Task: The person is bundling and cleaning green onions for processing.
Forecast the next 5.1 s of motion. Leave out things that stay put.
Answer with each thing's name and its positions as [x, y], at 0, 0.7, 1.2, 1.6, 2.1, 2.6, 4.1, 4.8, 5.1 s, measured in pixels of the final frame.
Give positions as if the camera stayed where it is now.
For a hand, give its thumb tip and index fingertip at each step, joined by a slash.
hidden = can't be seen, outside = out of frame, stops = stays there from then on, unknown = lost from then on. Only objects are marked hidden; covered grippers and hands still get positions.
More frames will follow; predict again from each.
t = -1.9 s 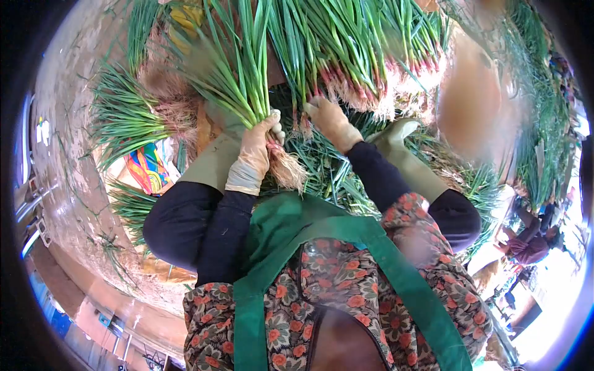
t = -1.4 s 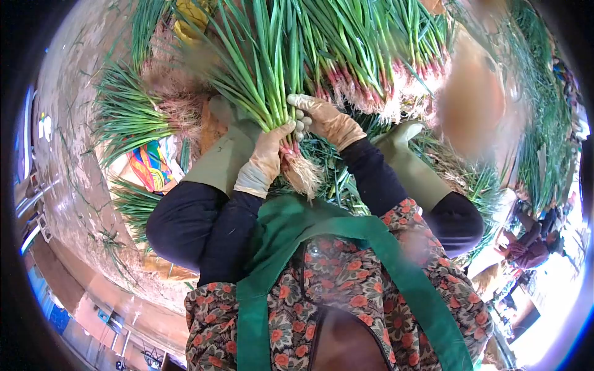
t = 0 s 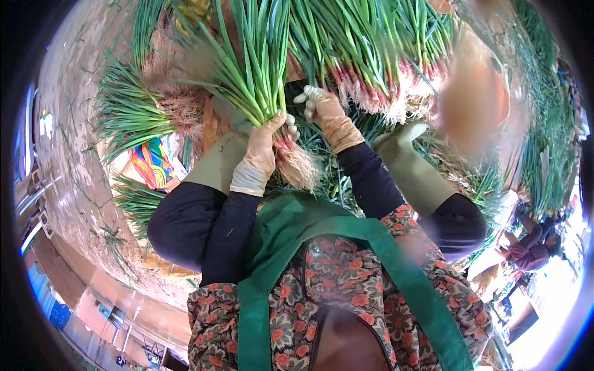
large bunch of green onions: [260, 93] [241, 86] [245, 88] [248, 86] [261, 84] [253, 80] [262, 82] [269, 85] [271, 82]
left hand: [282, 113]/[285, 112] [258, 105]/[263, 101] [268, 113]/[268, 115] [271, 111]/[269, 110] [267, 108]/[281, 110] [267, 105]/[281, 105] [279, 107]/[294, 99] [283, 109]/[294, 102] [288, 113]/[303, 108]
right hand: [306, 86]/[298, 98] [311, 145]/[312, 138] [274, 98]/[280, 94] [265, 81]/[264, 81] [300, 81]/[288, 94] [304, 140]/[304, 134] [331, 124]/[333, 124] [315, 138]/[318, 136] [317, 76]/[330, 79]

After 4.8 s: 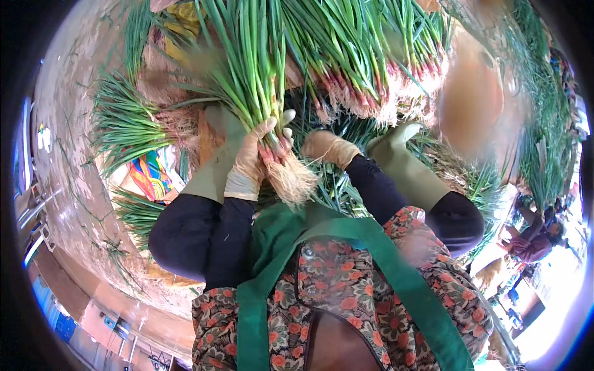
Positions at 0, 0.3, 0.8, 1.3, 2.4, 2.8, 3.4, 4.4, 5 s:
large bunch of green onions: [257, 97] [259, 95] [259, 97] [259, 98] [252, 93] [248, 86] [268, 108] [277, 107] [318, 132]
left hand: [272, 121]/[283, 113] [277, 124]/[292, 118] [275, 122]/[284, 115] [280, 126]/[283, 123] [272, 126]/[282, 114] [272, 112]/[282, 104] [288, 126]/[295, 127] [276, 120]/[302, 104] [300, 153]/[337, 119]
right hand: [308, 145]/[311, 143] [306, 84]/[319, 86] [289, 130]/[295, 137] [284, 101]/[283, 109] [306, 118]/[310, 108] [325, 88]/[333, 85] [292, 100]/[294, 103] [364, 182]/[365, 177] [495, 238]/[502, 223]

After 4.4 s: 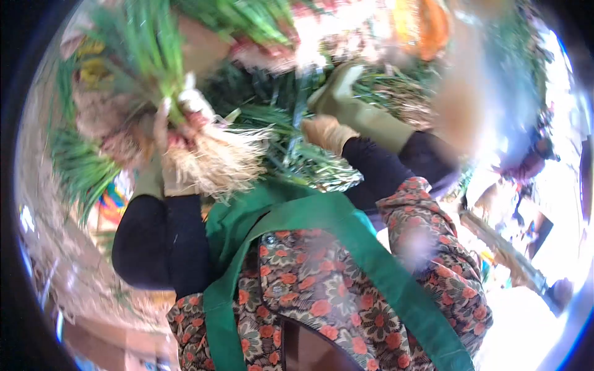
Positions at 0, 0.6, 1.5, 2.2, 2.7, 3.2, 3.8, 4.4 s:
large bunch of green onions: [165, 88] [164, 84] [43, 235] [103, 223] [116, 219] [134, 198] [174, 171] [176, 175]
left hand: [164, 101]/[193, 75] [157, 118]/[190, 67] unknown
right hand: [310, 136]/[310, 131] [481, 157]/[484, 138] [319, 178]/[309, 150] [321, 169]/[316, 139] [264, 161]/[238, 156] [299, 206]/[280, 154] [202, 234]/[209, 190] [228, 252]/[219, 221]

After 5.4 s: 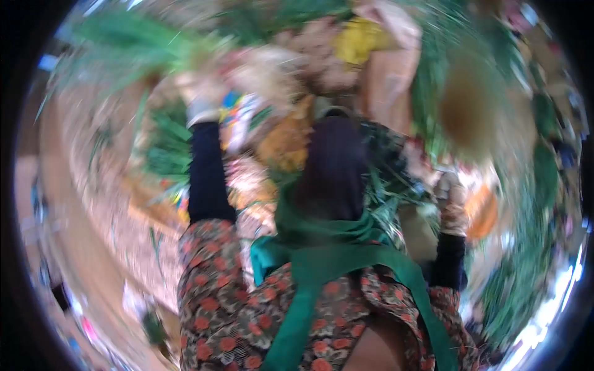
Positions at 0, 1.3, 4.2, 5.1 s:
large bunch of green onions: [181, 58] [211, 130] stops
smaller bunch of green onions: hidden [435, 156] [430, 150] [407, 142]
left hand: [228, 71]/[229, 54] [427, 176]/[424, 179] [423, 160]/[428, 170] [410, 156]/[420, 158]
right hand: [449, 175]/[441, 173] [421, 194]/[423, 192] [391, 171]/[393, 173] [394, 154]/[392, 156]

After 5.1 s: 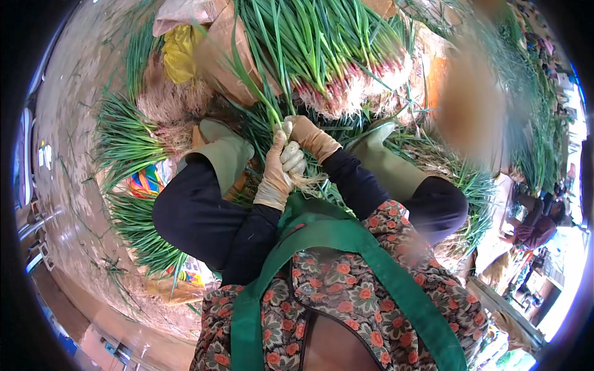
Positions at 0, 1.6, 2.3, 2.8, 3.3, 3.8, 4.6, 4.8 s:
smaller bunch of green onions: [275, 113] [267, 112] [247, 108] [256, 113] [268, 117] [263, 116] [266, 111] [268, 109]
left hand: [279, 133]/[292, 126] [295, 131]/[298, 129] [269, 122]/[280, 127] [294, 132]/[290, 126] [293, 130]/[295, 135] [281, 125]/[290, 134] [290, 120]/[299, 119] [297, 123]/[305, 123]
right hand: [279, 130]/[282, 131] [308, 144]/[312, 134] [299, 122]/[297, 122] [306, 123]/[318, 120] [282, 92]/[277, 97] [288, 89]/[283, 96] [340, 94]/[345, 91] [325, 122]/[329, 114]

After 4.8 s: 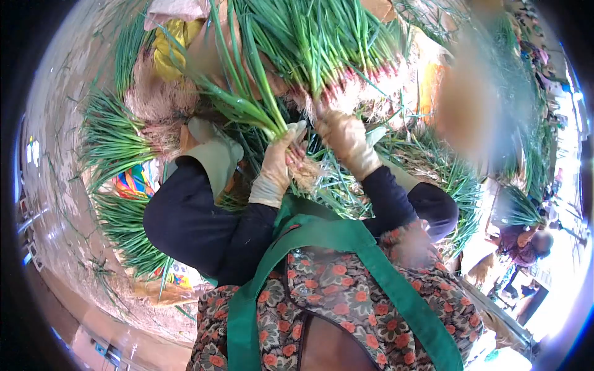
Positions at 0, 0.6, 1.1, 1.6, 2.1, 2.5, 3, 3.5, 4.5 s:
smaller bunch of green onions: [263, 113] [260, 113] [261, 112] [269, 115] [271, 118] [279, 115] [267, 118] [273, 114] [275, 116]
left hand: [292, 129]/[299, 129] [282, 127]/[289, 133] [288, 126]/[292, 126] [301, 136]/[300, 137] [294, 133]/[295, 140] [300, 136]/[304, 145] [288, 133]/[291, 136] [281, 129]/[292, 127] [295, 136]/[298, 138]
right hand: [320, 128]/[324, 121] [296, 133]/[297, 127] [320, 106]/[329, 103] [277, 102]/[282, 100] [313, 95]/[305, 98] [287, 100]/[297, 102] [309, 103]/[302, 106] [299, 102]/[293, 107] [305, 98]/[299, 104]

